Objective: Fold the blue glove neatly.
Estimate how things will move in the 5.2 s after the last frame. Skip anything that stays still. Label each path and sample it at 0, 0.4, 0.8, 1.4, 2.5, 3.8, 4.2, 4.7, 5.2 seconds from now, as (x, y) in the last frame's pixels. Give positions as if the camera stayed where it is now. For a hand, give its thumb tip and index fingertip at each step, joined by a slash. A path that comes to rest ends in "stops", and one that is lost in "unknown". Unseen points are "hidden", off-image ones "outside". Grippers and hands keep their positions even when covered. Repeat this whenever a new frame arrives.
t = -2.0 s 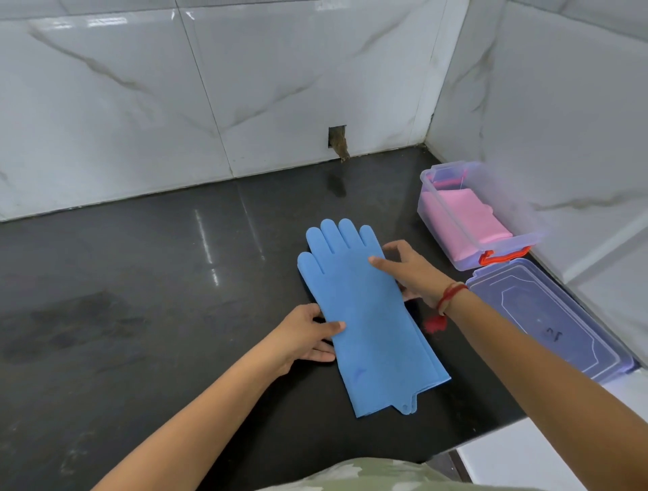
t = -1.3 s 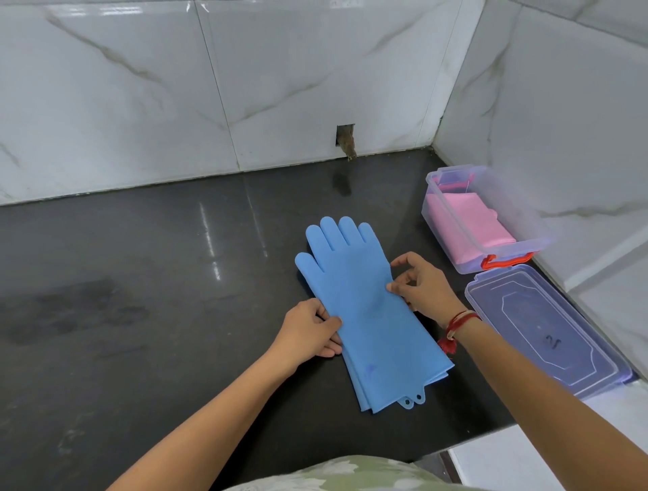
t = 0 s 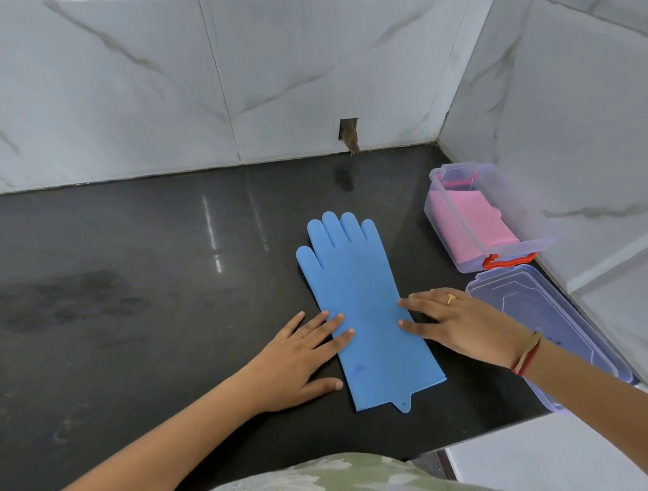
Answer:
blue rubber gloves: (367, 310) (365, 297) (360, 279) (362, 282) (363, 253) (346, 236) (345, 240) stops
left hand: (343, 380)/(353, 326) (353, 382)/(349, 323) (327, 294)/(315, 326) (334, 292)/(320, 323) (331, 250)/(314, 274) (357, 242)/(350, 212) (375, 269)/(350, 213) (342, 226)/(325, 201) (358, 263)/(336, 261)
right hand: (441, 357)/(404, 331) (409, 301)/(401, 308) (398, 284)/(397, 290) (396, 287)/(401, 307) (414, 282)/(389, 257) (359, 229)/(352, 208) (350, 237)/(354, 213) (354, 220)/(360, 207) (356, 222)/(366, 223)

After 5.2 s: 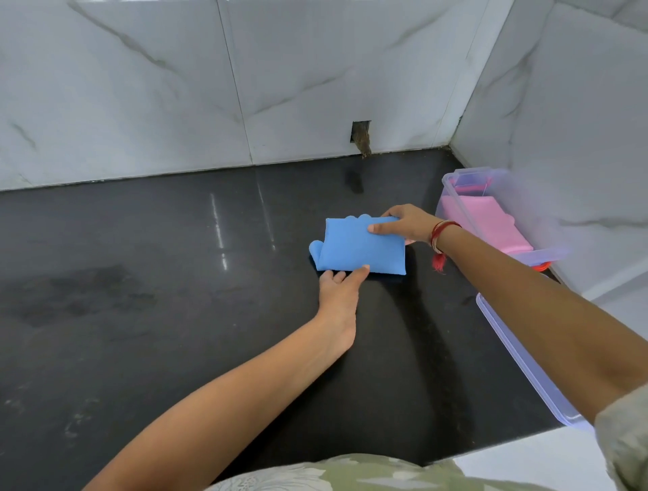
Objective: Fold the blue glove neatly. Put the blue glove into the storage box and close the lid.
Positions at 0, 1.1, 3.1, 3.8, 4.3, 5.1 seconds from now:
blue rubber gloves: (360, 245) (520, 183) (492, 212) (494, 217) stops
translucent purple box lid: (533, 366) (533, 366) (533, 366) (533, 366) (547, 356) (490, 221)
left hand: (368, 267)/(346, 264) (508, 161)/(507, 168) (476, 225)/(472, 214) (482, 325)/(494, 316) (513, 335)/(502, 332) (502, 173)/(491, 147)
right hand: (367, 226)/(377, 226) (546, 169)/(529, 172) (483, 239)/(488, 227) (510, 334)/(540, 305) (554, 378)/(556, 381) (539, 197)/(539, 192)

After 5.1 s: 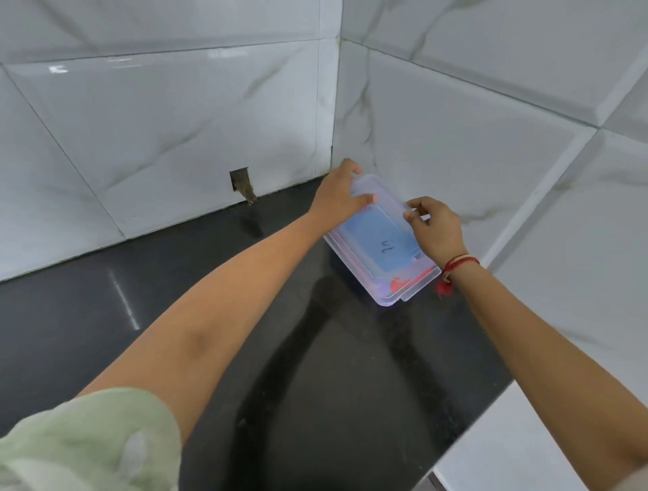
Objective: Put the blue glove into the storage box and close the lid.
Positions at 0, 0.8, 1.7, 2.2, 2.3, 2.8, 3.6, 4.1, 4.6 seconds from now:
left hand: (373, 197)/(358, 176) (365, 189)/(366, 192) (363, 203)/(340, 211) (355, 199)/(351, 194) (355, 199)/(353, 186) (397, 304)/(395, 236) (407, 281)/(397, 238) (409, 280)/(396, 240) (380, 250)/(369, 217)
right hand: (407, 212)/(407, 207) (420, 216)/(419, 217) (381, 214)/(381, 206) (381, 213)/(381, 204) (383, 215)/(385, 207) (433, 217)/(436, 207) (437, 269)/(415, 250) (428, 259)/(415, 251) (409, 246)/(403, 228)

